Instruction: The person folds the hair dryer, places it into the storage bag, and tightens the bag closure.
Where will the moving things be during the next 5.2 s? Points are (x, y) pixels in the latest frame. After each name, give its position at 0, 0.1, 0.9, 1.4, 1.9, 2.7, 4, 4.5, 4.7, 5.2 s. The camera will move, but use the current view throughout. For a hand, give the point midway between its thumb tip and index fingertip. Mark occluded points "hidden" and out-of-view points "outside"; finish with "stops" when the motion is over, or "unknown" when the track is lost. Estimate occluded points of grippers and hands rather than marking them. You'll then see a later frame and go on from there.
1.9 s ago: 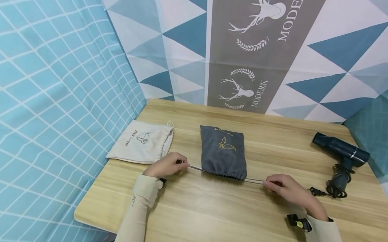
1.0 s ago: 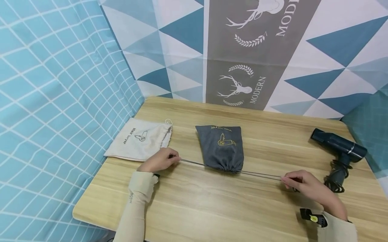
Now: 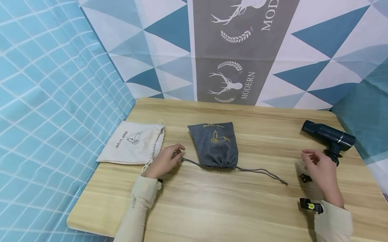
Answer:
dark teal folding hair dryer: (332, 139) (332, 139) (332, 139) (330, 140) (332, 139) (330, 138) (322, 135) (321, 134) (318, 134) (311, 131)
left hand: (180, 152) (181, 152) (213, 148) (258, 137) (291, 128) (308, 127) (310, 131) (308, 130) (305, 129) (299, 127)
right hand: (301, 153) (306, 153) (333, 163) (328, 163) (329, 161) (328, 160) (325, 156) (325, 155) (323, 155) (316, 152)

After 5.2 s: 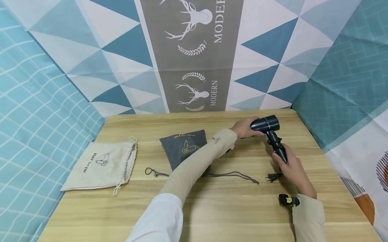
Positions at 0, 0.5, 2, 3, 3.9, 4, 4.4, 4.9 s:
dark teal folding hair dryer: (270, 130) (258, 132) (228, 135) (209, 146) (193, 157) (191, 157) (182, 155) (184, 156)
left hand: (261, 127) (248, 129) (217, 138) (196, 147) (181, 157) (178, 156) (168, 156) (169, 156)
right hand: (277, 149) (267, 150) (241, 156) (226, 166) (216, 172) (215, 170) (211, 170) (211, 171)

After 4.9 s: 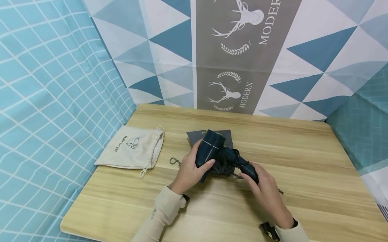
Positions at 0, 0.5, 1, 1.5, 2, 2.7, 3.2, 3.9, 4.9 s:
dark teal folding hair dryer: (218, 153) (218, 152) (218, 152) (218, 151) (218, 153) (219, 158) (219, 163) (219, 168) (219, 168)
left hand: (204, 150) (205, 150) (206, 149) (206, 149) (207, 151) (207, 152) (210, 155) stops
right hand: (242, 171) (243, 170) (244, 170) (244, 170) (244, 171) (242, 172) (239, 173) (235, 174) (233, 175)

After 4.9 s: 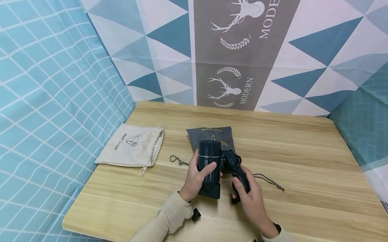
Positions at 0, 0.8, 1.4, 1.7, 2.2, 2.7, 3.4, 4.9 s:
dark teal folding hair dryer: (218, 167) (207, 162) (195, 155) (202, 158) (210, 157) (216, 156) stops
cream drawstring bag: (132, 145) (132, 145) (132, 145) (132, 145) (132, 145) (132, 145) (130, 146) (140, 150)
left hand: (209, 156) (198, 151) (185, 145) (192, 146) (192, 152) (174, 148) (149, 153) (152, 145)
right hand: (233, 173) (220, 164) (213, 169) (214, 169) (222, 167) (227, 168) stops

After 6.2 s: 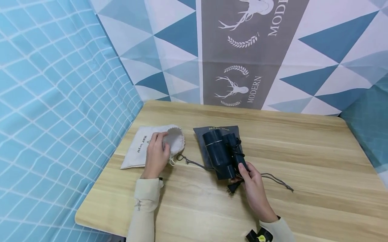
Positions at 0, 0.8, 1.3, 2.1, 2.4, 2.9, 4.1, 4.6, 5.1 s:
dark teal folding hair dryer: (223, 154) (223, 155) (217, 159) (218, 166) (220, 168) (219, 169) (218, 163) (211, 162) (202, 160)
cream drawstring bag: (153, 146) (179, 145) (182, 148) (178, 140) (176, 139) (176, 147) (175, 150) (184, 151) (181, 146)
left hand: (162, 138) (180, 136) (189, 140) (198, 138) (199, 142) (202, 148) (204, 148) (189, 147) (193, 142)
right hand: (237, 165) (237, 165) (232, 168) (230, 173) (232, 177) (230, 177) (224, 167) (225, 162) (211, 168)

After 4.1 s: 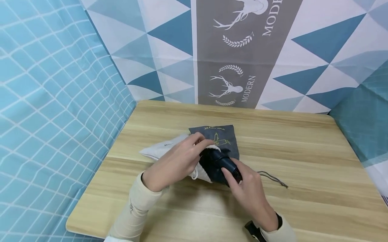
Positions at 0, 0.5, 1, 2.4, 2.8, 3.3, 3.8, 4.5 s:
dark teal folding hair dryer: (216, 163) (208, 162) (200, 161) (210, 155) (213, 157) (215, 160) (214, 154) (216, 160)
cream drawstring bag: (174, 152) (183, 153) (180, 147) (201, 137) (206, 140) (208, 140) (206, 140) (205, 142)
left hand: (202, 149) (186, 148) (190, 142) (209, 142) (207, 148) (208, 151) (207, 145) (202, 153)
right hand: (223, 167) (223, 162) (209, 169) (215, 156) (222, 153) (217, 155) (213, 162) (222, 161)

